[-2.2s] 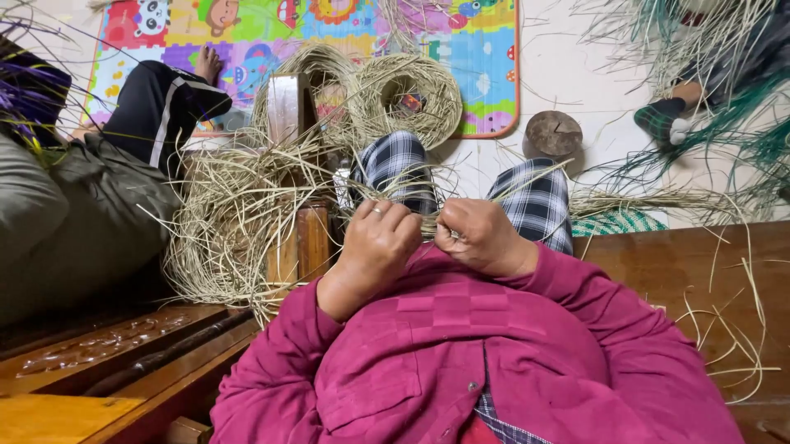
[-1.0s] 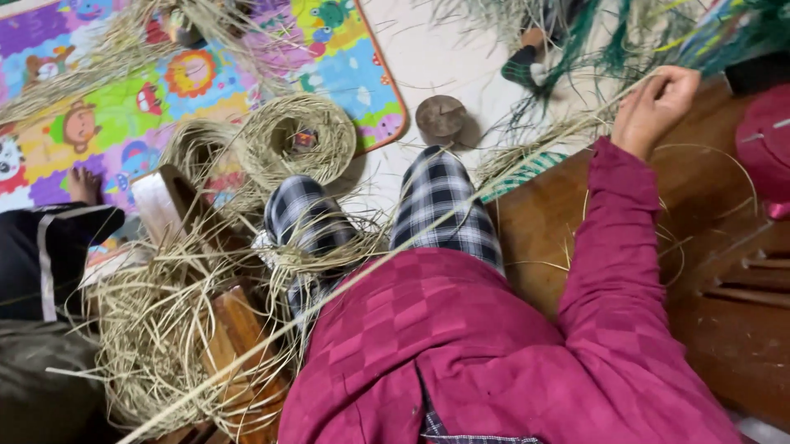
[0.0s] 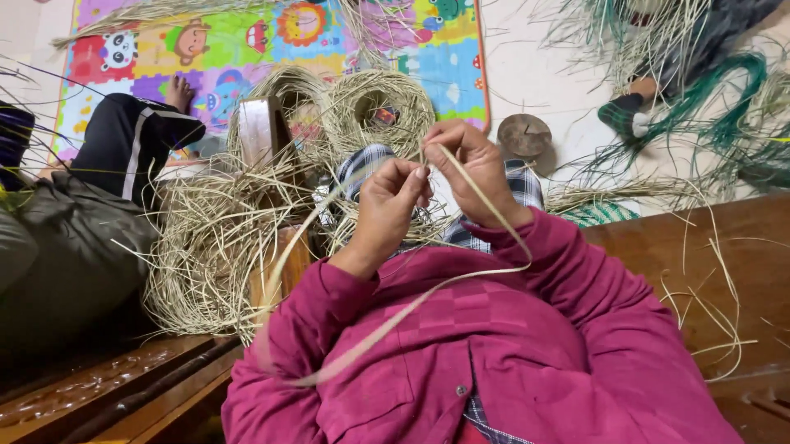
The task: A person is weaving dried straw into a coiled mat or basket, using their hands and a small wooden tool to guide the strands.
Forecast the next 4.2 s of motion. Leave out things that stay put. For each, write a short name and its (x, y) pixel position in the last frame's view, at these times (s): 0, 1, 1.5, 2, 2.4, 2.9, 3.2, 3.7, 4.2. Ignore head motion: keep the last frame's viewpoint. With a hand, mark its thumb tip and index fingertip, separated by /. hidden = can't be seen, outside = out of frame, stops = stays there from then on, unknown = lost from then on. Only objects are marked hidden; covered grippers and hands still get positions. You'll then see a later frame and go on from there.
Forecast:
small woven straw piece with loose ends: (413, 224) (413, 224) (413, 224) (413, 224) (413, 224) (413, 224) (413, 224) (362, 170) (358, 186)
long straw strand: (432, 291) (458, 245) (420, 272) (496, 155) (372, 165) (388, 134) (399, 177) (383, 195) (355, 211)
left hand: (423, 171)/(427, 176) (389, 236)/(384, 243) (271, 228)/(272, 226) (110, 271)/(91, 251) (373, 172)/(368, 158) (350, 153)/(351, 151) (335, 183)/(337, 184) (345, 198)/(344, 199) (350, 202)/(352, 206)
right hand: (433, 145)/(435, 145) (687, 25)/(681, 44) (711, 68)/(687, 51) (648, 63)/(641, 52) (376, 165)/(379, 164) (427, 114)/(428, 116) unknown

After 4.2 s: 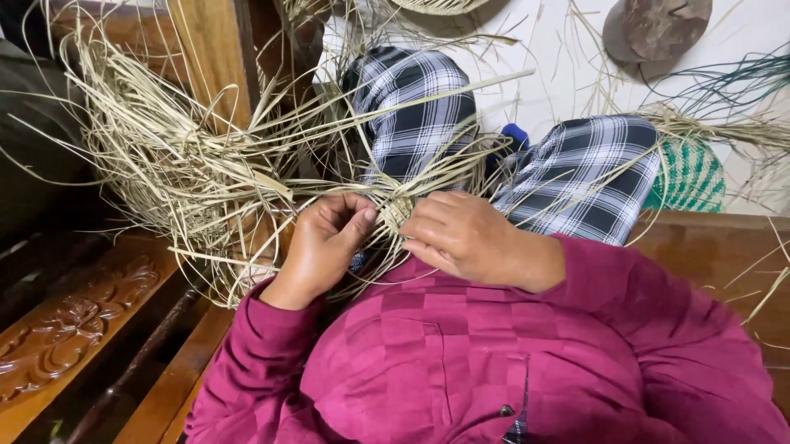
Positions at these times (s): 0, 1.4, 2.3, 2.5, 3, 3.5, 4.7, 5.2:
small woven straw piece with loose ends: (395, 212) (398, 210) (392, 191) (391, 183) (392, 191) (393, 192) (401, 190) (407, 186)
long straw strand: (383, 241) (367, 250) (379, 253) (388, 247) (371, 264) (377, 274) (417, 260) (492, 250)
right hand: (403, 245)/(406, 234) (396, 253)/(376, 239) (368, 241)/(385, 231) (375, 224)/(392, 227) (385, 229)/(391, 226) (393, 223)/(401, 219) (429, 208)/(432, 201) (578, 183)/(573, 197)

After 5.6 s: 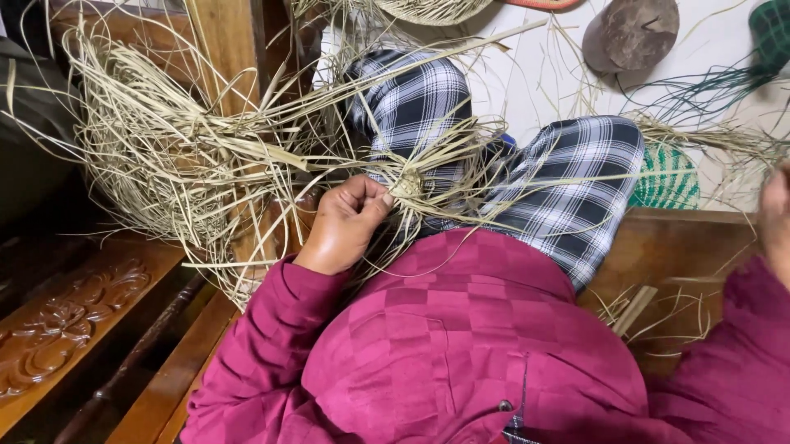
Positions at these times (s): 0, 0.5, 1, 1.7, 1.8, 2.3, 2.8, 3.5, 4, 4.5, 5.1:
small woven straw piece with loose ends: (405, 186) (402, 189) (398, 188) (397, 187) (398, 186) (395, 185) (387, 172) (400, 186) (409, 184) (421, 177) (424, 173)
left hand: (389, 197)/(386, 204) (383, 196)/(377, 206) (389, 199)/(386, 204) (378, 191)/(379, 196) (379, 188)/(382, 195) (384, 188)/(385, 195) (389, 189)/(391, 196) (387, 186)/(388, 194) (397, 186)/(401, 194) (409, 176)/(410, 185) (417, 183)/(420, 192)

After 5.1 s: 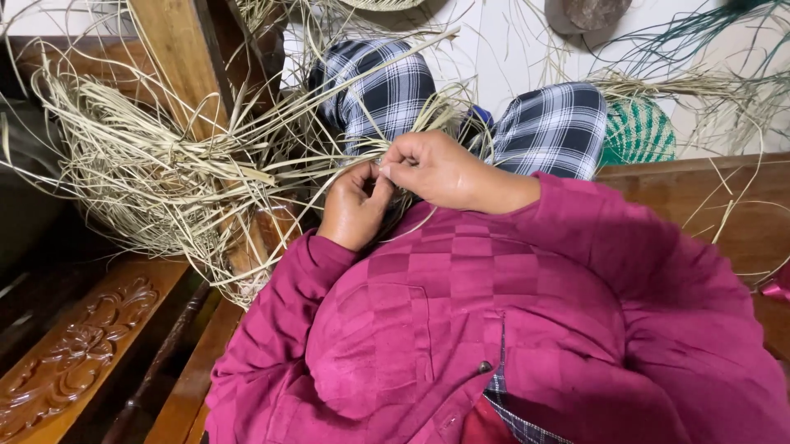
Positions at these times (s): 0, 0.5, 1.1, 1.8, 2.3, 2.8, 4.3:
small woven straw piece with loose ends: (393, 166) (398, 178) (398, 171) (399, 183) (405, 182) (406, 173) (408, 169)
left hand: (389, 176)/(393, 183) (385, 173)/(389, 180) (383, 172)/(387, 184) (386, 172)/(388, 187) (385, 175)/(385, 184) (395, 167)/(401, 181) (404, 168)/(403, 181)
right hand: (386, 167)/(382, 174) (393, 172)/(388, 168) (400, 161)/(401, 157) (379, 164)/(388, 169) (374, 166)/(381, 165) (405, 182)/(404, 179) (409, 186)/(415, 189)

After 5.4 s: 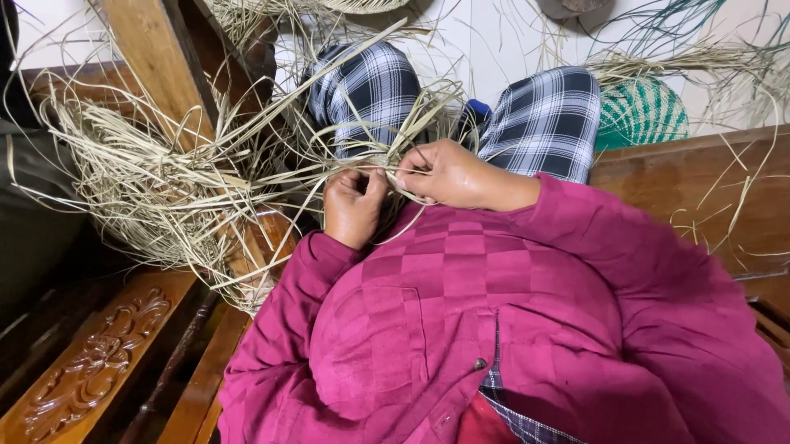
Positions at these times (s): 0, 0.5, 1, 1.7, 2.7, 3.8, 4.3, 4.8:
small woven straw piece with loose ends: (393, 170) (393, 173) (391, 168) (397, 186) (389, 169) (395, 170) (400, 169) (395, 177)
right hand: (402, 183)/(403, 186) (376, 172)/(347, 164) (393, 169)/(392, 171) (370, 170)/(376, 168) (397, 188)/(399, 185) (401, 180)/(400, 176) (400, 176)/(401, 172) (397, 168)/(391, 169)

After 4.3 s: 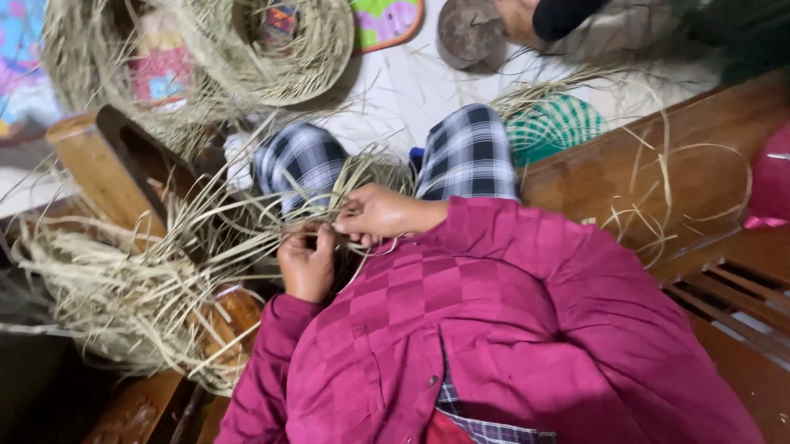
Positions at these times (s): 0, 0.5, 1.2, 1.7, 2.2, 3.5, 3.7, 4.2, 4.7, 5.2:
small woven straw piece with loose ends: (338, 222) (335, 230) (332, 232) (333, 225) (320, 219) (307, 213) stops
left hand: (323, 223)/(328, 229) (326, 231)/(324, 230) (319, 226)/(316, 226) (322, 232)/(318, 230) (307, 217)/(304, 226) (201, 194)/(205, 199) (291, 228)/(288, 223) (292, 213)/(295, 215) (296, 206)/(299, 212) (237, 187)/(241, 184)
right hand: (338, 228)/(340, 224) (329, 221)/(325, 224) (336, 215)/(334, 216) (344, 198)/(340, 203) unknown

